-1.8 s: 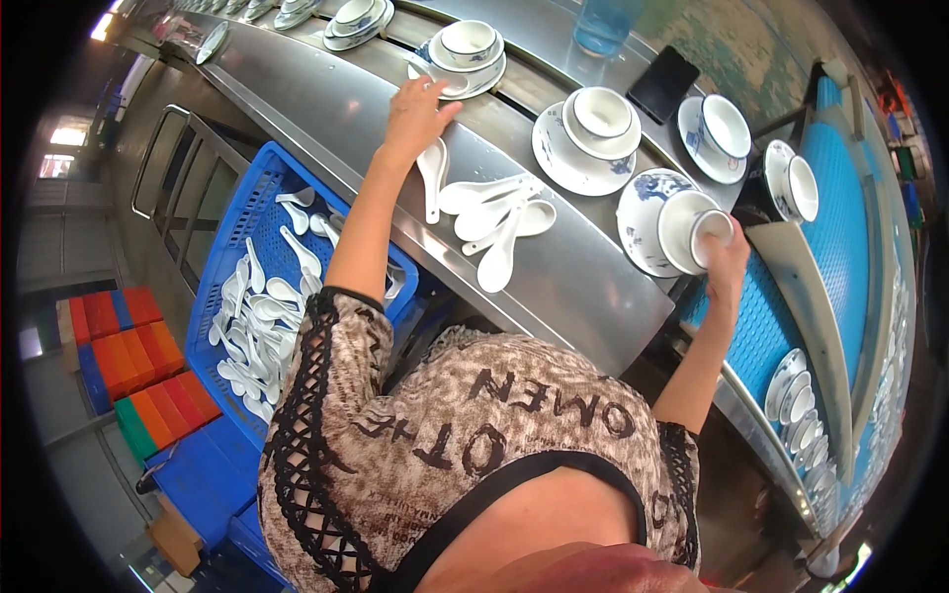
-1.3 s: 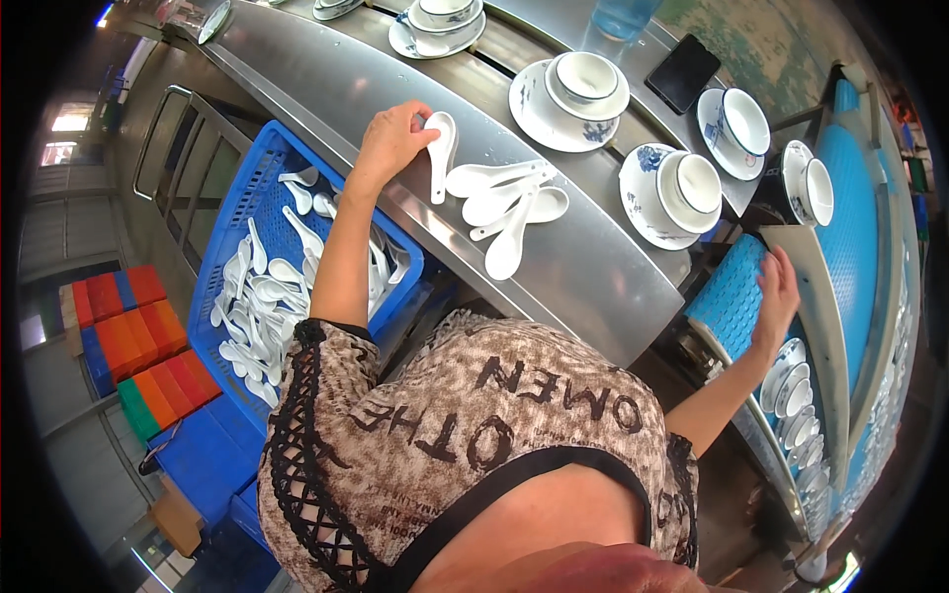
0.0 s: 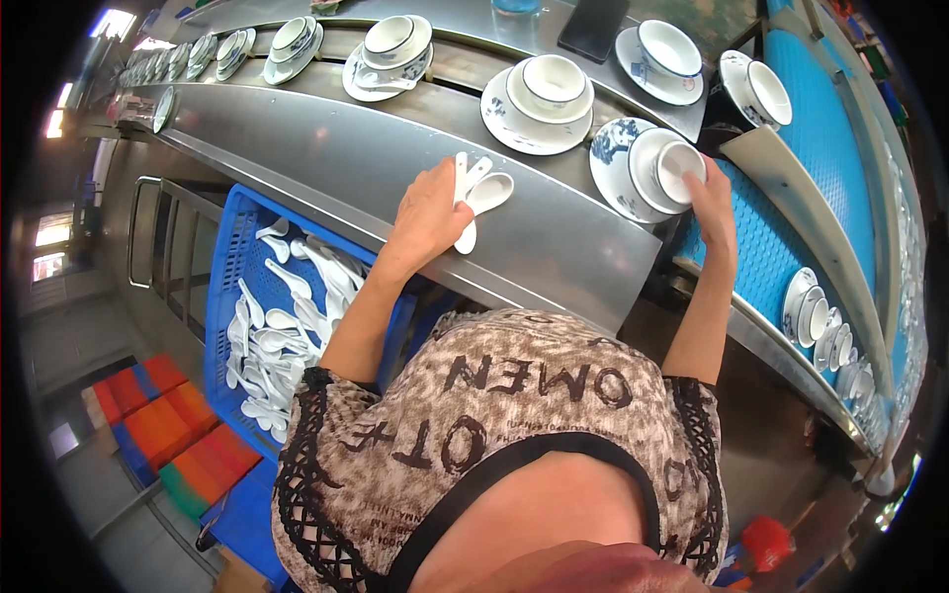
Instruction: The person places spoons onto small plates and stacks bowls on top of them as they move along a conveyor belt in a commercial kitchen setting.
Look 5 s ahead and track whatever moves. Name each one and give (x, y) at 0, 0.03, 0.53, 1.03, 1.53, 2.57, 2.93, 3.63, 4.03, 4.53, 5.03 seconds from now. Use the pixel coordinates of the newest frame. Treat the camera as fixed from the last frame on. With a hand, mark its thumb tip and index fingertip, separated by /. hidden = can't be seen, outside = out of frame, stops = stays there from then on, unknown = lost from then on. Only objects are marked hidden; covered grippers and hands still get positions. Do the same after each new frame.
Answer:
stacked plate, bowl and cup set: (647, 170) (641, 168) (283, 41) stops
stacked plate, bowl and cup set: (805, 308) (805, 308) (805, 308) (770, 276) (676, 186) (394, 50) stops
stacked plate, bowl and cup set: (835, 342) (835, 342) (835, 342) (835, 342) (835, 342) (797, 288) (764, 257) (252, 74) stops
stacked plate, bowl and cup set: hidden hidden hidden hidden (837, 337) (837, 337) (837, 337) (656, 185) (620, 147) stops
stacked plate, bowl and cup set: hidden hidden hidden hidden hidden hidden (818, 318) (818, 318) (818, 318) (799, 306) (702, 209)
bunch of white ceramic spoons: (476, 196) (475, 196) (430, 166) (411, 147) (392, 200) (416, 196) (440, 205) (487, 169) (457, 190) (488, 221) (582, 170)
left hand: (466, 203)/(457, 169) (468, 202)/(459, 166) (433, 153)/(420, 148) (402, 129)/(393, 112) (400, 188)/(379, 170) (416, 155)/(416, 157) (435, 162)/(437, 170) (497, 123)/(501, 127) (455, 142)/(447, 132) (461, 166)/(464, 180) (540, 129)/(548, 143)
right hand: (690, 174)/(689, 156) (683, 171)/(682, 154) (805, 238)/(814, 223) (799, 274)/(799, 260) (715, 194)/(717, 174) (811, 295)/(811, 305) (775, 278)/(782, 266) (692, 186)/(691, 180) (689, 193)/(687, 190) (801, 320)/(808, 315) (736, 218)/(743, 196)

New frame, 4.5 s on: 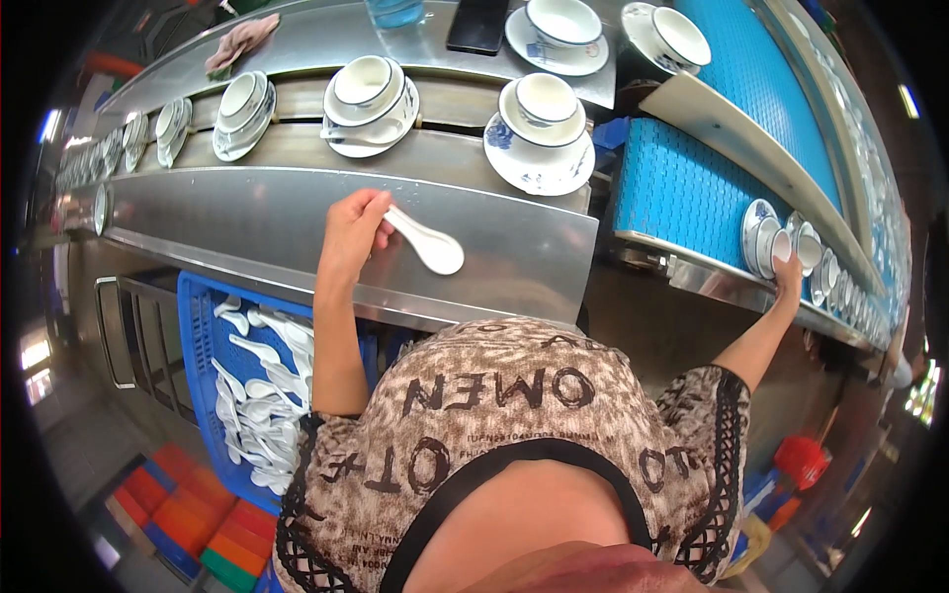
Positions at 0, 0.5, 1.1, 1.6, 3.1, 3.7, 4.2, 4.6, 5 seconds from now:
stacked plate, bowl and cup set: (767, 240) (632, 173) (534, 166) (522, 131) (264, 116) stops
stacked plate, bowl and cup set: (805, 245) (805, 245) hidden hidden (700, 184) (481, 134) stops
stacked plate, bowl and cup set: hidden hidden hidden hidden (758, 234) (758, 234) (744, 214) (664, 171) (564, 139)
bunch of white ceramic spoons: (426, 242) (505, 167) hidden hidden hidden hidden hidden hidden hidden
bunch of white ceramic spoons: hidden hidden (238, 395) (240, 424) (206, 351) (319, 153) (413, 215) (423, 252) (423, 252)
white ceramic spoon: hidden hidden hidden hidden hidden (372, 144) (372, 144) (403, 133) (384, 116)
left hand: (383, 195)/(391, 208) (452, 138)/(464, 149) (235, 378)/(228, 382) (229, 402)/(218, 424) (209, 348)/(205, 338) (322, 142)/(305, 131) (401, 227)/(403, 180) (396, 143)/(395, 122) (376, 125)/(380, 120)
right hand: (772, 253)/(779, 246) (677, 172)/(679, 148) (624, 98)/(627, 87) (608, 74)/(605, 66) (734, 173)/(729, 155) (632, 120)/(633, 101) (759, 192)/(761, 179) (704, 167)/(702, 142) (606, 115)/(606, 91)

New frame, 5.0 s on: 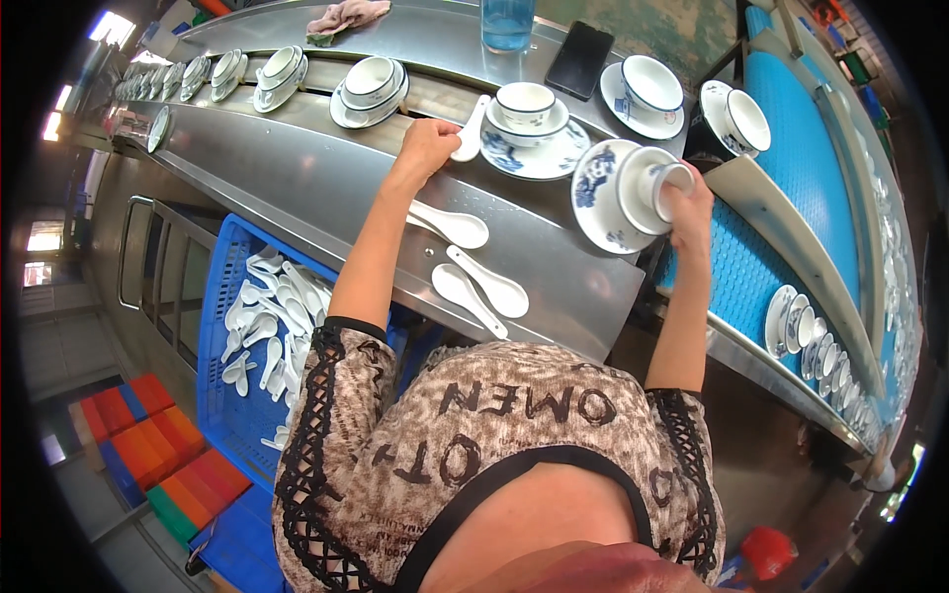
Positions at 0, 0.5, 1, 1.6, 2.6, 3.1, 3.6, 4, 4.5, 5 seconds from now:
stacked plate, bowl and cup set: (629, 196) (572, 172) stops
stacked plate, bowl and cup set: (787, 320) (787, 320) (764, 298) (647, 217) (598, 177) (598, 177) (559, 145) (520, 121) (443, 93) (443, 93)
stacked plate, bowl and cup set: hidden (809, 332) (809, 332) (809, 332) (770, 306) (713, 255) (637, 210) stops
stacked plate, bowl and cup set: hidden hidden hidden hidden (806, 338) (806, 338) (806, 338) (806, 338) (806, 338) (744, 283)
bunch of white ceramic spoons: (472, 267) (472, 267) (448, 217) (472, 168) (474, 283) (473, 231) (471, 131) (455, 105) (394, 118) (460, 145)
white ceramic spoon: (470, 133) (460, 151) hidden hidden hidden hidden hidden hidden hidden hidden
left hand: (458, 140)/(462, 136) (458, 184)/(449, 177) (453, 236)/(454, 200) (490, 168)/(476, 152) (479, 317)/(494, 278) (494, 247)/(487, 218) (496, 115)/(490, 116) (477, 94)/(462, 87) (415, 115)/(402, 114) (473, 164)/(462, 152)
right hand: (666, 183)/(670, 161) (667, 169)/(665, 158) (782, 285)/(790, 284) (685, 213)/(687, 197) (781, 308)/(789, 296) (748, 267)/(753, 244) (680, 202)/(688, 182) (562, 180)/(552, 169) (808, 282)/(810, 254) (772, 289)/(776, 270)

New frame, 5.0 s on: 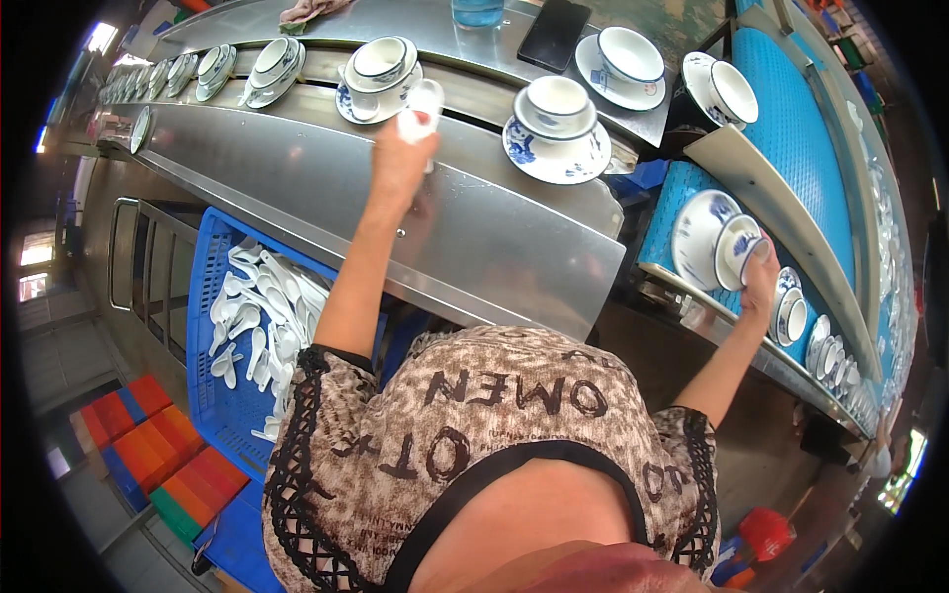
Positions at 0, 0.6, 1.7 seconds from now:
stacked plate, bowl and cup set: (718, 242) (597, 162) (590, 146)
stacked plate, bowl and cup set: (787, 313) (787, 313) (763, 272)
bunch of white ceramic spoons: (421, 116) (446, 120) (350, 152)
left hand: (434, 136)/(423, 124) (460, 137)/(450, 130) (354, 162)/(342, 135)
right hand: (746, 248)/(750, 229) (621, 136)/(638, 116) (788, 251)/(786, 245)

